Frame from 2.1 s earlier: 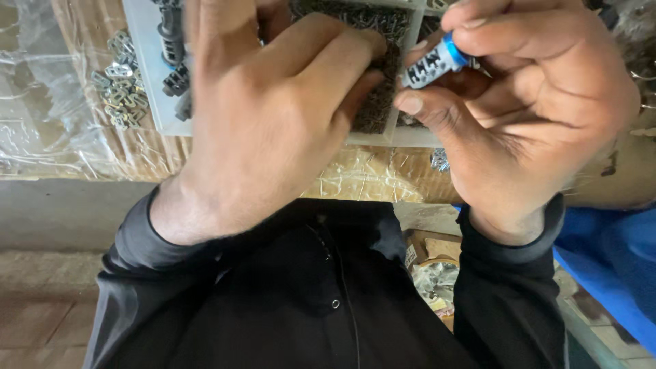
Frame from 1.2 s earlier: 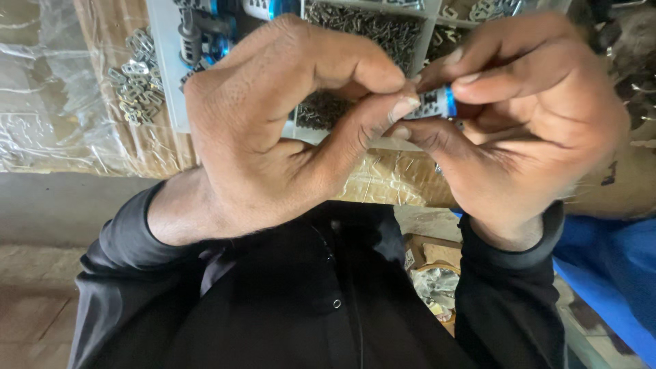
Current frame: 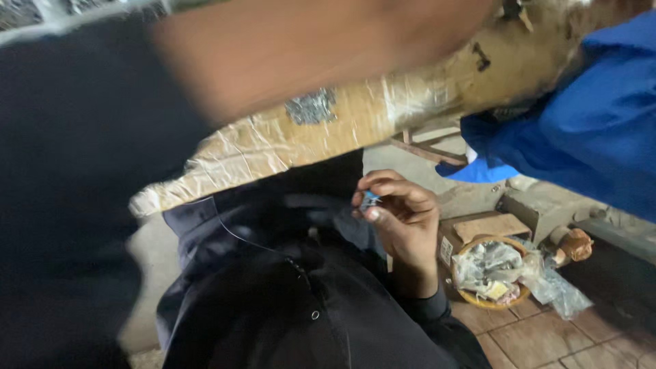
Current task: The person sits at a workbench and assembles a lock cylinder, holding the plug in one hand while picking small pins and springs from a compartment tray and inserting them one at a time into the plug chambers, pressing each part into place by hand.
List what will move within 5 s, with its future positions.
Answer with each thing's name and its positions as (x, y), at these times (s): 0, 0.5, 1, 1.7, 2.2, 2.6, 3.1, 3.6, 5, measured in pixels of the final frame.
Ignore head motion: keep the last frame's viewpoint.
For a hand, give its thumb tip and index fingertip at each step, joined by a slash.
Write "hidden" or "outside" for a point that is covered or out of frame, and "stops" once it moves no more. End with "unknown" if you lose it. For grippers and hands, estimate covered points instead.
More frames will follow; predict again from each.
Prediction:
grey lock plug with blue cap: (369, 200) (365, 184) (453, 117) (244, 259) (248, 243) (273, 228) (279, 217) (274, 218) (170, 261)
two black-headed keys on a ring: hidden (207, 157) (374, 110) (356, 119) stops
left hand: (370, 95)/(372, 89) (219, 171)/(243, 130) (341, 140)/(345, 123) (197, 208)/(190, 185) (202, 202)/(193, 167) (214, 196)/(212, 166) (256, 230)/(239, 221) (236, 211)/(226, 188) (150, 270)/(129, 244)
right hand: (370, 214)/(379, 190) (368, 198)/(376, 178) (448, 134)/(482, 96) (256, 269)/(242, 248) (260, 256)/(249, 230) (280, 246)/(276, 209) (283, 237)/(281, 206) (277, 237)/(273, 201) (188, 281)/(165, 246)

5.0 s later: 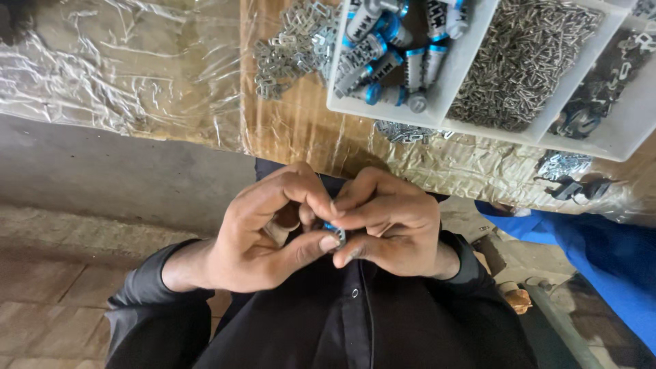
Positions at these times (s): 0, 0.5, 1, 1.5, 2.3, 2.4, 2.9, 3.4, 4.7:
grey lock plug with blue cap: (335, 232) (386, 221) (425, 229) (406, 234) (464, 234) (460, 237) (437, 240) (460, 236) (490, 252)
left hand: (330, 240)/(329, 209) (383, 233)/(377, 222) (328, 169)/(325, 163) (303, 182)/(303, 167) (434, 246)/(460, 249) (450, 243)/(478, 245) (409, 220)/(421, 192) (393, 197)/(408, 200) (501, 218)/(534, 188)
right hand: (343, 258)/(342, 218) (383, 246)/(396, 204) (422, 253)/(434, 208) (411, 243)/(412, 226) (469, 250)/(475, 223) (459, 251)/(471, 224) (434, 258)/(442, 229) (448, 253)/(479, 216) (474, 267)/(492, 242)

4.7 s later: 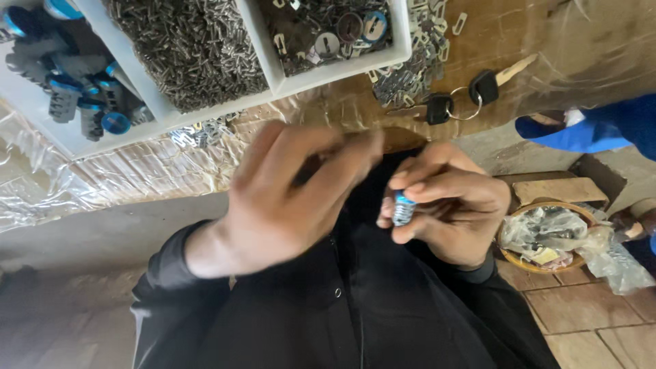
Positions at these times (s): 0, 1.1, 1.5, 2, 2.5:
grey lock plug with blue cap: (404, 208) (359, 199) (345, 241) (404, 202) (344, 196)
left hand: (380, 168)/(382, 122) (332, 221)/(334, 218) (345, 248)/(351, 217) (325, 188)/(328, 173) (293, 197)/(291, 194)
right hand: (391, 231)/(401, 195) (367, 214)/(367, 176) (369, 239)/(361, 211) (406, 223)/(414, 182) (346, 214)/(349, 173)

